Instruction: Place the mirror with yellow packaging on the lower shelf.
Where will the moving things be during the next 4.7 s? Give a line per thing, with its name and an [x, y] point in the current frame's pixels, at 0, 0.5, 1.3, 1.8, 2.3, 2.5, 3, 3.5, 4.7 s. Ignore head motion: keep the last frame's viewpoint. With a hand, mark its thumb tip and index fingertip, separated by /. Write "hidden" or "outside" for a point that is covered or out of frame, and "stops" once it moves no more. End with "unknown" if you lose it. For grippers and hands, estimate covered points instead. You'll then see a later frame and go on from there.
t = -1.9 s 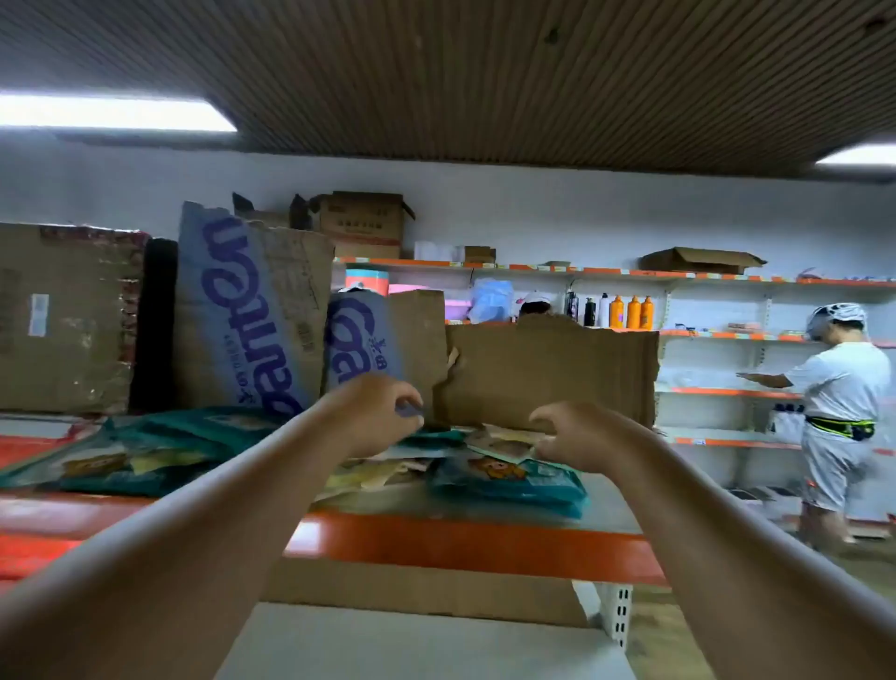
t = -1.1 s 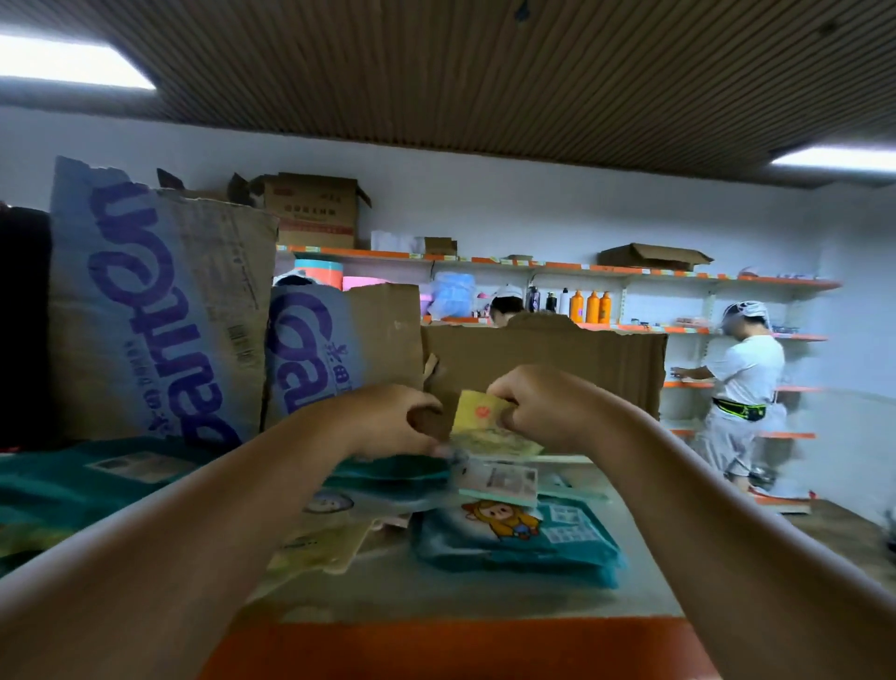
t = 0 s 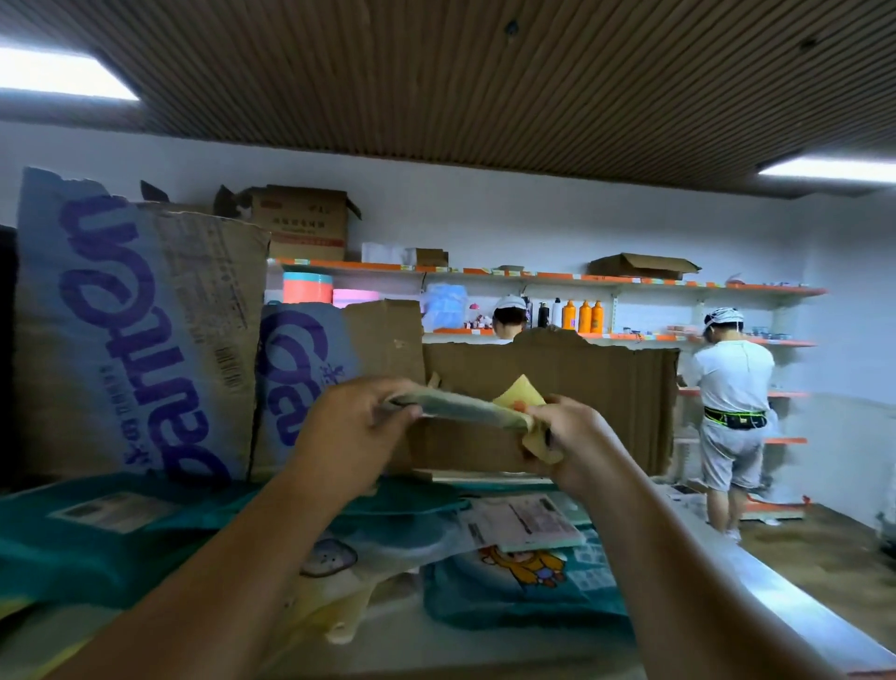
hand mirror in yellow packaging: [469, 411] [439, 408] [446, 437] [419, 396] [113, 458] outside hidden hidden outside
left hand: [417, 409]/[426, 395] [381, 393]/[372, 381] [433, 439]/[435, 416] [343, 400]/[353, 409] [12, 435]/[78, 400] outside unknown
right hand: [527, 405]/[522, 405] [465, 396]/[483, 336] [487, 421]/[467, 414] [459, 407]/[452, 341] [176, 481]/[92, 420] outside unknown

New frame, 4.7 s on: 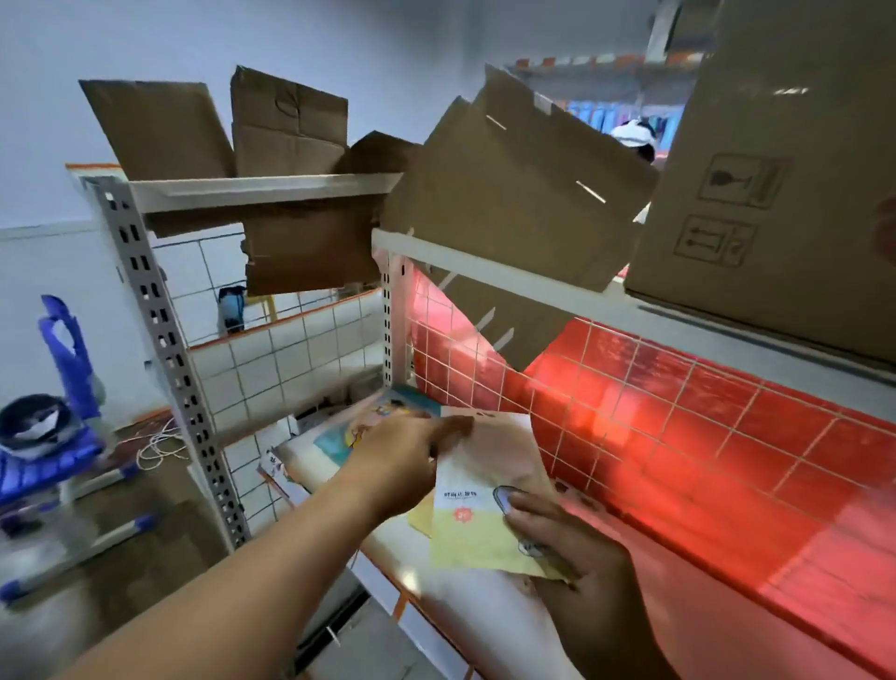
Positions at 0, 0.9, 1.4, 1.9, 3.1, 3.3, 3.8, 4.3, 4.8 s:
hand mirror in yellow packaging: [490, 491] [475, 492] [469, 487] [470, 486] [468, 490] [472, 494] [474, 497] [472, 496] [469, 481]
left hand: [451, 438]/[474, 419] [472, 475]/[481, 447] [467, 473]/[471, 446] [462, 473]/[469, 437] [451, 489]/[459, 454] [451, 488]/[459, 455] [452, 493]/[459, 459] [450, 491]/[458, 458] [472, 524]/[488, 503]
right hand: [509, 569]/[503, 515] [430, 545]/[453, 503] [429, 533]/[465, 484] [430, 529]/[472, 490] [446, 523]/[477, 495] [510, 523]/[533, 494] [534, 547]/[548, 518] [533, 531]/[550, 494] [494, 558]/[514, 524]

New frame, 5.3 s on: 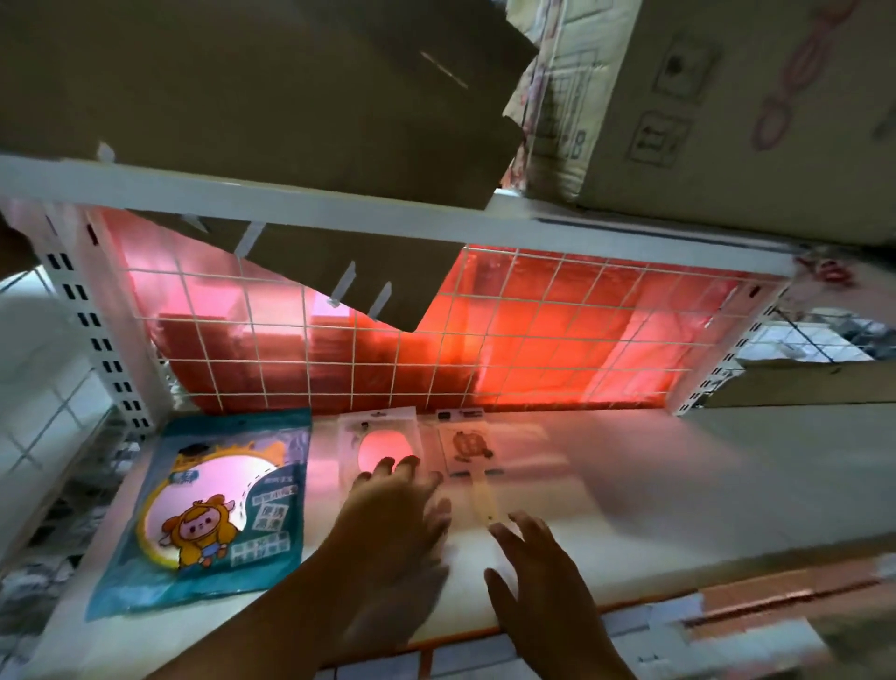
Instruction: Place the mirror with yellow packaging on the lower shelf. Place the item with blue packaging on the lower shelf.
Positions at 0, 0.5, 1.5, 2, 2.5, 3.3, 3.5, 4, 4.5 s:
left hand: [454, 513]/[441, 480] outside outside outside outside outside outside outside outside
right hand: [486, 569]/[489, 523] [850, 522]/[885, 439] unknown

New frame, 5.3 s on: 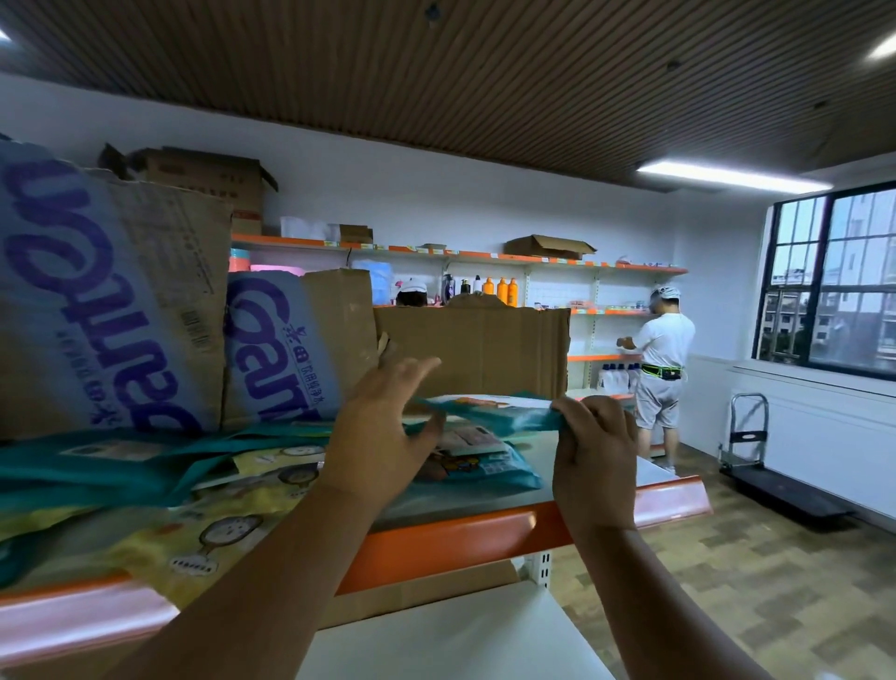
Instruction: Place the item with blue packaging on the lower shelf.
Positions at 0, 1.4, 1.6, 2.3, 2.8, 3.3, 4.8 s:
teal cartoon pouch with yellow round mirror: [493, 412] [488, 396] [396, 373] hidden hidden hidden hidden
left hand: [443, 417]/[436, 350] [414, 461]/[439, 395] [328, 442]/[358, 372] unknown
right hand: [564, 429]/[560, 406] [495, 465]/[471, 422] [414, 444]/[394, 394] unknown

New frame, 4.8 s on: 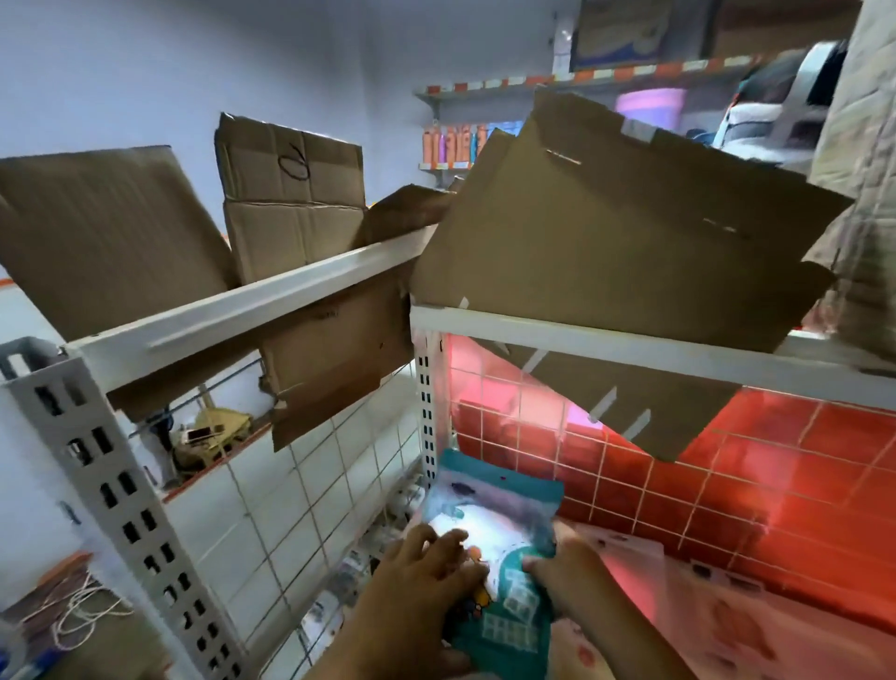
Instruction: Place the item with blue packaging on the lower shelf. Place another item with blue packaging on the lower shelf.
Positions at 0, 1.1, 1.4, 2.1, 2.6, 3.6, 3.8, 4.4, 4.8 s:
teal cartoon pouch with yellow round mirror: [483, 554] [428, 523] [426, 534] [466, 549] [444, 546] [414, 566] [414, 566] hidden hidden
left hand: outside/[487, 589] [473, 629]/[470, 538] [466, 604]/[467, 539] [467, 613]/[467, 548] [467, 610]/[464, 550] [480, 576]/[485, 546] [575, 590]/[587, 531] unknown
right hand: [526, 570]/[535, 544] [483, 567]/[523, 533] [485, 572]/[520, 540] [487, 571]/[523, 536] [487, 572]/[522, 543] [501, 573]/[530, 551] [588, 587]/[621, 546] unknown

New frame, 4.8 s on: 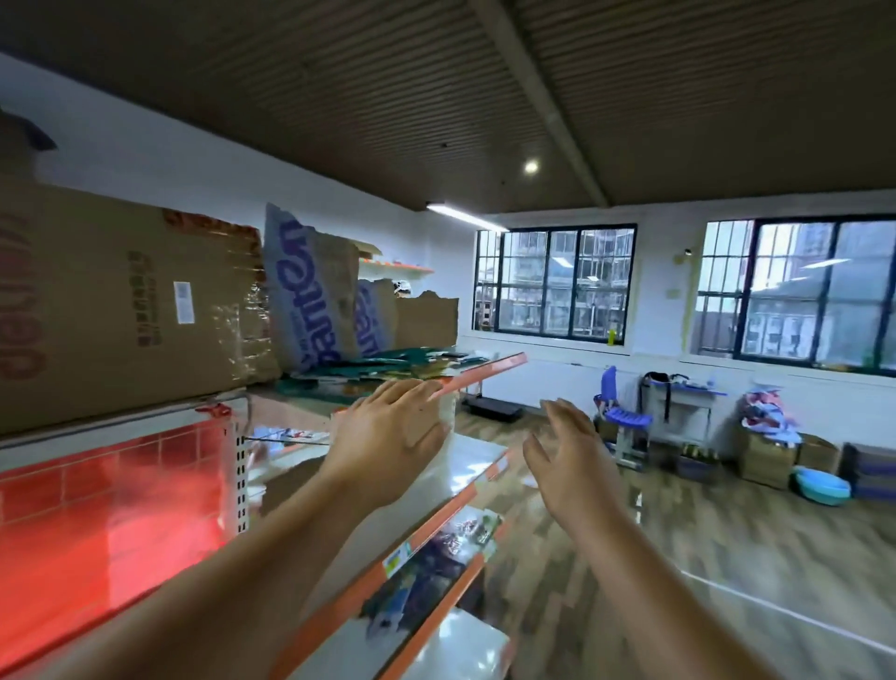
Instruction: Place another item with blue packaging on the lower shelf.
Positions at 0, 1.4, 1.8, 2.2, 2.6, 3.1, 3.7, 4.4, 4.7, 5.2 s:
teal cartoon pouch with orange round mirror: hidden hidden [501, 347] [501, 347] [500, 342] [501, 341] [501, 339] [501, 334] [504, 327] [497, 328]
left hand: [446, 418]/[437, 377] [524, 359]/[528, 337] [510, 350]/[503, 338] [486, 357]/[481, 351] [485, 347]/[485, 340] [491, 354]/[486, 342] [478, 354]/[488, 337] [470, 355]/[485, 334] [469, 343]/[477, 319] [468, 333]/[467, 318]
right hand: [528, 436]/[547, 398] [549, 361]/[555, 345] [556, 358]/[555, 344] [519, 356]/[517, 344] [492, 355]/[485, 340] [488, 355]/[479, 342] [484, 350]/[477, 340] [487, 344]/[489, 327] [491, 339]/[485, 326] [484, 337]/[484, 316]

